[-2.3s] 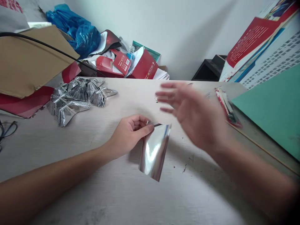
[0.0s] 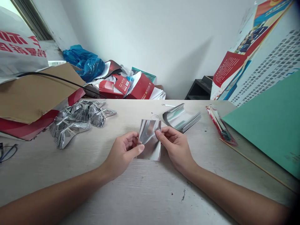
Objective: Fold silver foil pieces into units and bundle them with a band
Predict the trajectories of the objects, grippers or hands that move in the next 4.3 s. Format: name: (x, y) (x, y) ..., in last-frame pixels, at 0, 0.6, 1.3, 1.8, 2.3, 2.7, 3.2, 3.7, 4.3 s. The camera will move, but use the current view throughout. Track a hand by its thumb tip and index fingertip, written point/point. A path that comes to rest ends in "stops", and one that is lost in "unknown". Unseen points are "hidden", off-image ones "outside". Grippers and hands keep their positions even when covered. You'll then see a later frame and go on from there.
silver foil sheet: (150, 140) (144, 160) (144, 160) (146, 159) (148, 156) (150, 157) (154, 157) (157, 163) (158, 161)
left hand: (146, 143)/(144, 141) (146, 140)/(142, 144) (143, 137)/(141, 141) (144, 137)/(143, 140) (143, 136)/(142, 143) (144, 136)/(142, 142) (142, 140)/(142, 132) (139, 150)/(144, 140) (135, 146)/(145, 136)
right hand: (156, 132)/(156, 136) (150, 139)/(150, 142) (151, 139)/(150, 142) (152, 138)/(152, 141) (154, 136)/(156, 140) (156, 135)/(158, 139) (155, 136)/(159, 139) (153, 140)/(156, 142) (153, 139)/(157, 141)

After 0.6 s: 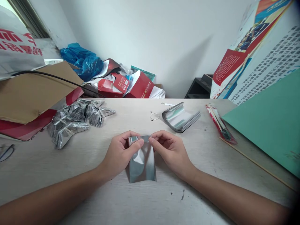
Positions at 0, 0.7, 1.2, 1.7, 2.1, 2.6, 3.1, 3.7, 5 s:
silver foil sheet: (142, 160) (143, 159) (145, 159) (147, 155) (149, 156) (153, 156) (156, 162) (157, 161) (154, 156)
left hand: (145, 140)/(141, 143) (142, 136)/(140, 141) (142, 136)/(142, 139) (142, 135)/(140, 142) (143, 135)/(141, 141) (141, 139)/(141, 131) (138, 149)/(143, 139) (134, 145)/(144, 135) (140, 142)/(144, 133)
right hand: (149, 139)/(149, 141) (150, 138)/(149, 141) (151, 137)/(151, 140) (153, 135)/(155, 139) (155, 134)/(157, 138) (154, 135)/(158, 138) (152, 139)/(155, 141) (152, 138)/(156, 140) (154, 134)/(157, 137)

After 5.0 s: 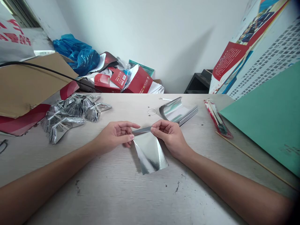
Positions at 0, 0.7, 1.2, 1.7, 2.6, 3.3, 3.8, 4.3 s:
silver foil sheet: (150, 151) (150, 150) (150, 148) (144, 145) (144, 128) (138, 130) (140, 127) (144, 154)
left hand: (136, 136)/(140, 128) (132, 139)/(139, 129) (135, 132)/(136, 134) (135, 130)/(131, 138) (124, 116)/(133, 121) (133, 133)/(134, 117) (134, 135)/(134, 116) (134, 154)/(141, 122)
right hand: (149, 129)/(153, 132) (150, 128)/(153, 131) (151, 126)/(154, 130) (152, 125)/(153, 129) (160, 135)/(153, 134) (153, 146)/(144, 147) (150, 147)/(145, 147) (149, 131)/(147, 126)

